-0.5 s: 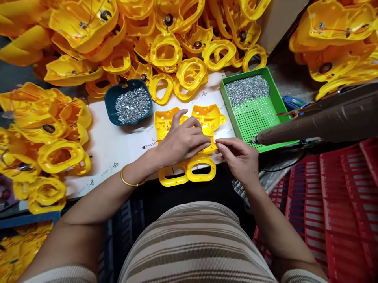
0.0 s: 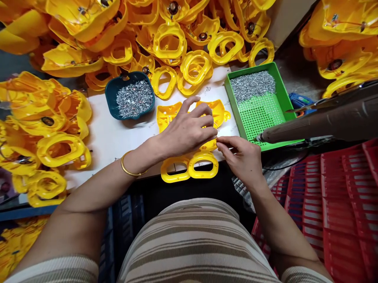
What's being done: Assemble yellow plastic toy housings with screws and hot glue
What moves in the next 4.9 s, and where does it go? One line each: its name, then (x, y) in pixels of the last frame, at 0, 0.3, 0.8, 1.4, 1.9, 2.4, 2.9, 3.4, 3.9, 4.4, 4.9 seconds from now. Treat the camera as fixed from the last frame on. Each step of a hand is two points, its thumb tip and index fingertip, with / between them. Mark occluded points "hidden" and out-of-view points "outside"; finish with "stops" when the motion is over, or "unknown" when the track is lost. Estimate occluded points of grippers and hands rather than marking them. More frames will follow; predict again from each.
yellow toy housing half with loop handle: (208, 135) (207, 133) (207, 132) (206, 129) (203, 126) stops
small round speaker with wires: hidden hidden (176, 143) (176, 143) (176, 143) (173, 142) (171, 141) (167, 140) (164, 139) (170, 136) (167, 146)
left hand: (216, 131)/(215, 134) (205, 164)/(205, 151) (198, 174)/(202, 158) (211, 174)/(210, 155) (181, 144)/(176, 135) (185, 137)/(182, 139) (178, 141)/(178, 145) (169, 136)/(169, 137) (161, 132)/(164, 134) (168, 142)/(161, 120) (167, 150)/(162, 129)
right hand: (219, 143)/(215, 140) (215, 144)/(214, 142) (206, 146)/(205, 146) (217, 160)/(208, 146) (193, 143)/(190, 135) (195, 136)/(189, 130) (187, 139)/(183, 133) (176, 141)/(175, 135) (170, 141)/(172, 134) (175, 136)/(178, 133) (174, 146)/(177, 142)

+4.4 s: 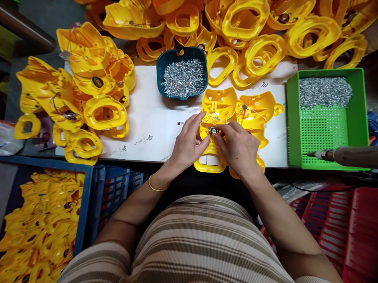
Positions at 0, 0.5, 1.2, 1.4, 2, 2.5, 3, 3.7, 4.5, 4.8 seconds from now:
yellow toy housing half with loop handle: (215, 127) (212, 136) (212, 136) (211, 135) (212, 136) (212, 136) (210, 135) (208, 134) (219, 141) (222, 141)
small round speaker with wires: (213, 131) (208, 141) stops
left hand: (206, 136)/(206, 112) (203, 144)/(204, 122) (208, 144)/(209, 124) (175, 132)/(179, 127) (209, 144)/(208, 143) (202, 140)/(202, 137) (209, 162)/(204, 159) (207, 152)/(199, 150) (214, 135)/(220, 132) (216, 140)/(220, 123)
right hand: (214, 132)/(217, 129) (211, 143)/(212, 139) (215, 143)/(213, 137) (218, 142)/(217, 133) (205, 148)/(203, 140) (220, 141)/(220, 138) (214, 150)/(213, 152) (224, 163)/(209, 151) (224, 128)/(223, 127) (230, 123)/(231, 126)

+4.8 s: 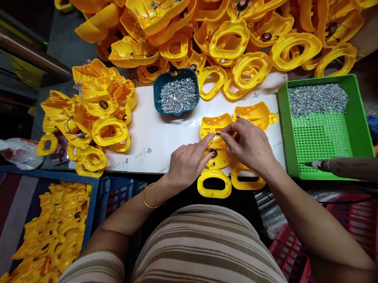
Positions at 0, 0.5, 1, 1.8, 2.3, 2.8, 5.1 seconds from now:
electric screwdriver: (348, 167) (348, 167) (348, 167) (348, 167) (348, 167) (348, 167) outside
left hand: (209, 151)/(212, 134) (213, 152)/(213, 137) (220, 136)/(221, 134) (220, 137)/(220, 134) (220, 137)/(220, 134) (222, 140)/(222, 140) (220, 142)/(222, 137)
right hand: (222, 133)/(224, 136) (222, 138)/(224, 140) (223, 135)/(223, 136) (228, 139)/(221, 133) (230, 137)/(225, 130) (325, 170)/(314, 152) unknown

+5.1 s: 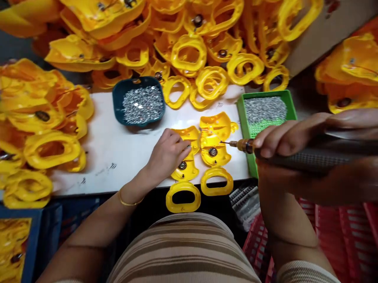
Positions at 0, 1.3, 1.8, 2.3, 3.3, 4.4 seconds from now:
electric screwdriver: (316, 151) (233, 124) (241, 130) (269, 156) (286, 169) (300, 164)
left hand: (190, 147)/(191, 142) (189, 140)/(185, 148) (188, 142)/(185, 146) (206, 156)/(210, 152) (219, 163)/(207, 162) (213, 147)/(207, 131)

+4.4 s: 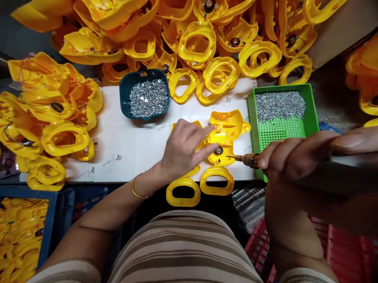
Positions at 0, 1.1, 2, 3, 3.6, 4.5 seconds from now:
yellow toy housing half with loop handle: (221, 147) (221, 148) (223, 155) (224, 158) (223, 159) (220, 158)
electric screwdriver: (322, 169) outside outside outside outside outside
left hand: (219, 145)/(214, 128) (214, 127)/(214, 128) (237, 138)/(234, 140) (235, 140)/(240, 136) (230, 138)/(235, 133) (230, 138)/(234, 137)

